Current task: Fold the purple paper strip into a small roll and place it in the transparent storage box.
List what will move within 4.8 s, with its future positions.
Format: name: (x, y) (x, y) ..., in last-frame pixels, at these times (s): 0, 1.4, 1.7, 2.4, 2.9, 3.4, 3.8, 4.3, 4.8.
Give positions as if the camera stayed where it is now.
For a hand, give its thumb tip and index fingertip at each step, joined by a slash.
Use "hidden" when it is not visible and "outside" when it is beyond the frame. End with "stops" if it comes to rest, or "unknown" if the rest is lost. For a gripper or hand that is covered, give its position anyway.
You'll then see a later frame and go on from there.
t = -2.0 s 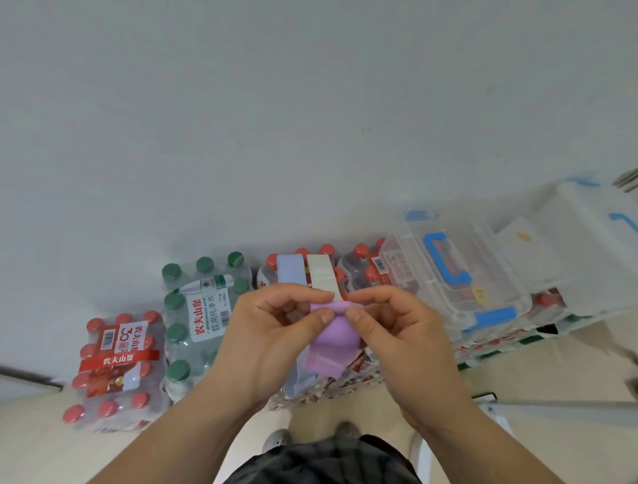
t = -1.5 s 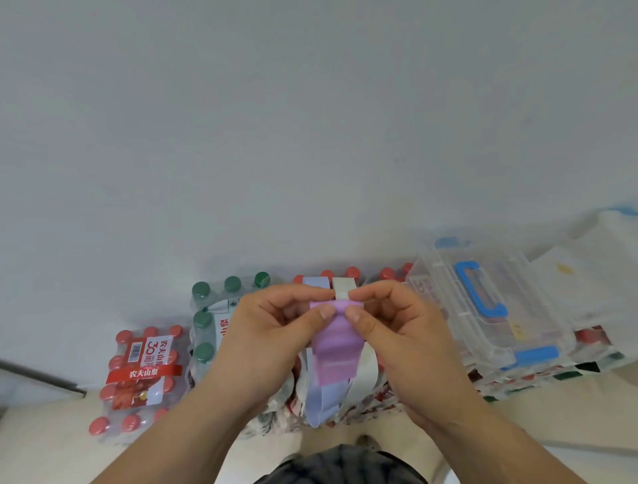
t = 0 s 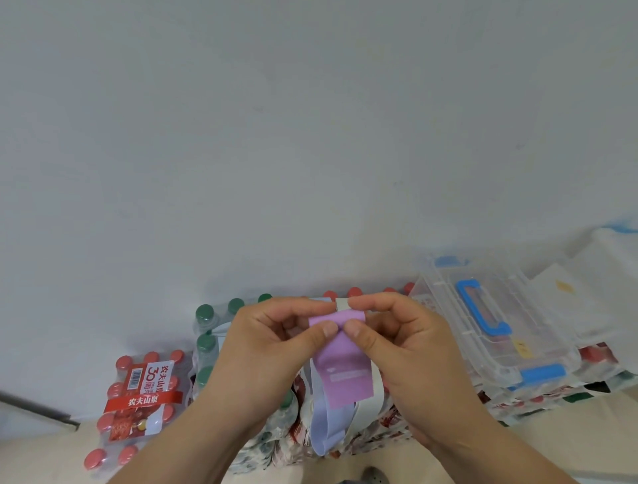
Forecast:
purple paper strip: (342, 357) (369, 318) (370, 314) (378, 303) (379, 299) (376, 291) (399, 297) (441, 299) (506, 314)
left hand: (334, 328)/(338, 307) (361, 291)/(361, 275) (364, 287)/(367, 270) (376, 285)/(375, 261) (377, 281)/(374, 263) (371, 286)/(371, 269) (395, 293)/(394, 289) (440, 299)/(450, 289) (503, 329)/(520, 309)
right hand: (347, 324)/(348, 305) (382, 297)/(382, 280) (386, 290)/(385, 276) (389, 282)/(390, 271) (393, 283)/(395, 266) (394, 282)/(399, 264) (411, 287)/(411, 285) (452, 295)/(457, 285) (506, 315)/(521, 292)

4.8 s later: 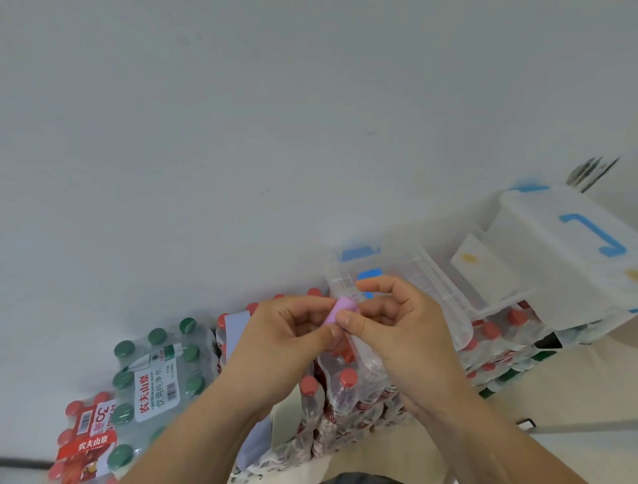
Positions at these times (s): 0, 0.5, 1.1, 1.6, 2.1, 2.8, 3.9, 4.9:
purple paper strip: (340, 312) (428, 320) (461, 354) (464, 332) (396, 303) (390, 305) (376, 294) (314, 264)
transparent box lid with blue handle: (397, 279) (397, 279) (397, 279) (397, 279) (397, 279) (387, 301) (385, 325) (383, 326)
transparent storage box with blue latches: (397, 284) (397, 284) (397, 284) (397, 284) (397, 284) (383, 310) (380, 333) (377, 334)
left hand: (339, 327)/(352, 305) (439, 337)/(446, 295) (476, 378)/(466, 334) (474, 355)/(476, 301) (399, 318)/(414, 287) (384, 323)/(405, 326) (370, 312)/(386, 315) (314, 276)/(325, 279)
right hand: (338, 314)/(356, 286) (430, 311)/(445, 289) (453, 342)/(456, 310) (459, 320)/(467, 291) (448, 319)/(453, 320) (415, 342)/(433, 336) (434, 332)/(442, 314) (345, 336)/(361, 291)

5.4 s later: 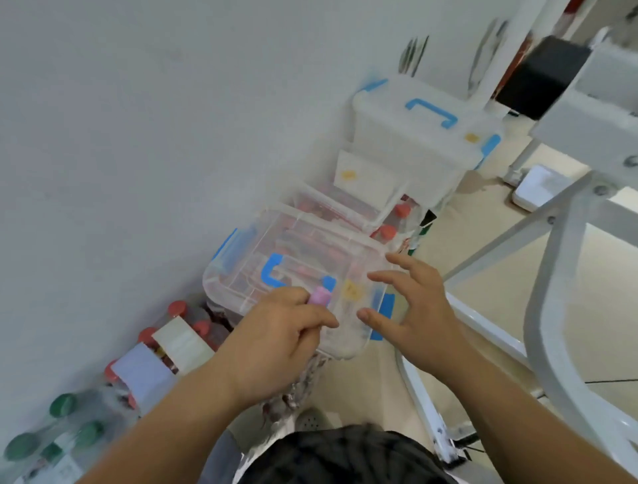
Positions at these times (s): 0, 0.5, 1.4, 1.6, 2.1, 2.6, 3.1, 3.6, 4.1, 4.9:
purple paper strip: (320, 297) (318, 299) (303, 272) (301, 272) (253, 315) (172, 408) (172, 389) (156, 345) (233, 269) (253, 285)
transparent box lid with blue handle: (299, 274) (303, 275) (304, 259) (300, 261) (206, 309) (119, 457) (116, 425) (102, 431) stops
transparent storage box with blue latches: (299, 284) (299, 286) (295, 273) (301, 271) (306, 270) (302, 275) (302, 275) (302, 275) (302, 275) (299, 284)
left hand: (322, 324)/(338, 323) (344, 363)/(331, 329) (338, 333)/(331, 310) (335, 336)/(330, 313) (316, 394)/(301, 370) (231, 468)/(205, 453) (196, 428)/(185, 413) (145, 364)/(127, 340) (245, 283)/(222, 246) (242, 284)/(185, 260)
right hand: (359, 310)/(367, 275) (356, 350)/(370, 277) (348, 329)/(375, 267) (348, 342)/(375, 266) (352, 327)/(366, 256) (240, 412)/(210, 387) (197, 396)/(185, 373) (142, 363)/(133, 360) (221, 260)/(227, 275) (238, 279)/(260, 287)

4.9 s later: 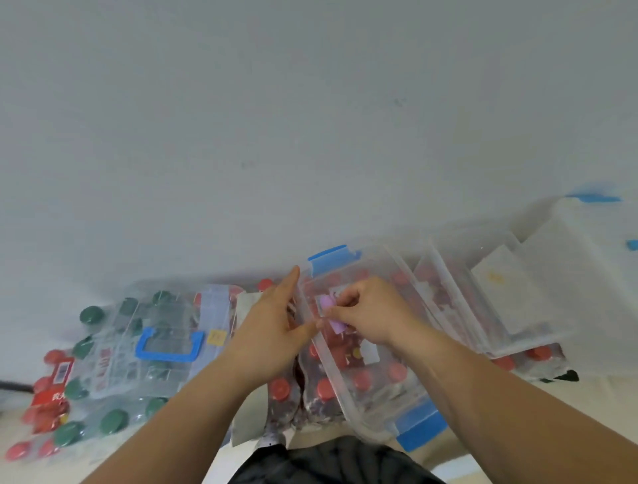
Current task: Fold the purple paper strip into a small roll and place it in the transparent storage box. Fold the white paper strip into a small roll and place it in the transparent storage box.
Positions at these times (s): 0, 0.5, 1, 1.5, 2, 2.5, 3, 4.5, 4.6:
purple paper strip: (331, 313) (323, 300) (320, 300) (325, 301) stops
transparent box lid with blue handle: (169, 334) (169, 334) (169, 334) (169, 334) (169, 334) (180, 338) (180, 329) (379, 318) (380, 317)
transparent storage box with blue latches: (371, 344) (367, 336) (362, 331) (368, 330) (373, 323) stops
left hand: (323, 313)/(295, 260) (318, 299)/(302, 245) (318, 295)/(306, 241) (318, 293)/(306, 241) (213, 295)/(205, 256) (148, 360)/(141, 306) (142, 363)/(143, 311) (355, 341)/(377, 274) (352, 341)/(376, 271)
right hand: (323, 304)/(336, 323) (318, 292)/(327, 313) (313, 294)/(325, 304) (340, 291)/(333, 300) (231, 260)/(236, 257) (200, 350)/(222, 307) (193, 344)/(220, 294) (392, 374)/(450, 366) (394, 379)/(448, 368)

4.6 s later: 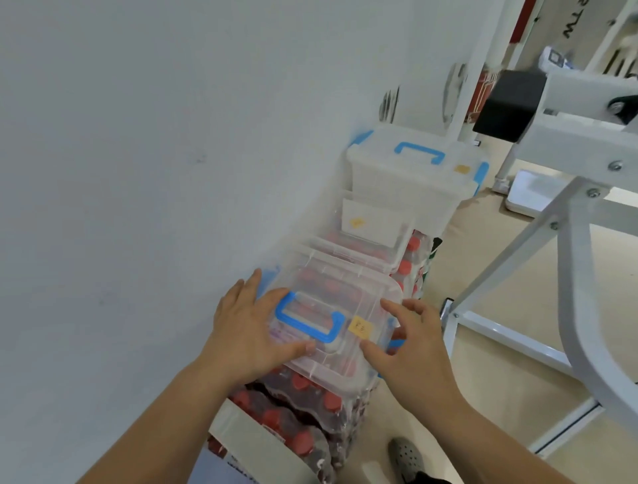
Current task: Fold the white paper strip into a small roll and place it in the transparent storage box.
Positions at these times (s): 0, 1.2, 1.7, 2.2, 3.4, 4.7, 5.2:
white paper strip: (257, 446) (257, 446) (257, 446) (257, 446) (257, 446) (272, 451) (258, 466)
transparent box lid with blue handle: (319, 311) (325, 311) (325, 315) (329, 320) (329, 314) (327, 306) (327, 306)
transparent storage box with blue latches: (319, 322) (322, 322) (324, 325) (325, 331) (330, 314) stops
left hand: (317, 346)/(288, 284) (374, 375)/(364, 295) (377, 379)/(369, 302) (260, 307)/(242, 283) (228, 358)/(209, 325) outside/(180, 455) (204, 464)/(172, 427)
right hand: (362, 340)/(382, 299) (390, 332)/(393, 304) (375, 315)/(380, 278) (283, 312)/(275, 280) (269, 311)/(268, 280) (229, 422)/(214, 406) (238, 408)/(229, 406)

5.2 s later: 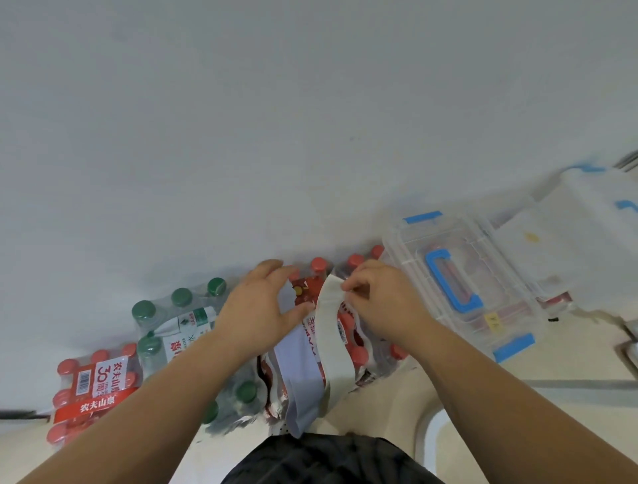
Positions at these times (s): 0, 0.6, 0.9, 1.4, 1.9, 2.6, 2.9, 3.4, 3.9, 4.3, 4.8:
white paper strip: (334, 339) (434, 377) (537, 430) outside outside outside outside outside outside outside outside
left hand: (312, 304)/(300, 265) (428, 328)/(419, 332) (512, 374)/(515, 358) (524, 452)/(546, 446) outside (573, 453)/(618, 454) (625, 461)/(616, 447) (590, 448)/(621, 437) (578, 445)/(605, 438) (579, 453)/(620, 456) (630, 472)/(622, 460)
right hand: (349, 291)/(342, 285) (432, 326)/(432, 315) (507, 368)/(515, 369) (540, 441)/(552, 447) outside (599, 459)/(609, 460) (595, 447)/(623, 455) (600, 448)/(610, 453) (604, 446)/(633, 453) (601, 457)/(634, 466) (600, 460)/(614, 456)

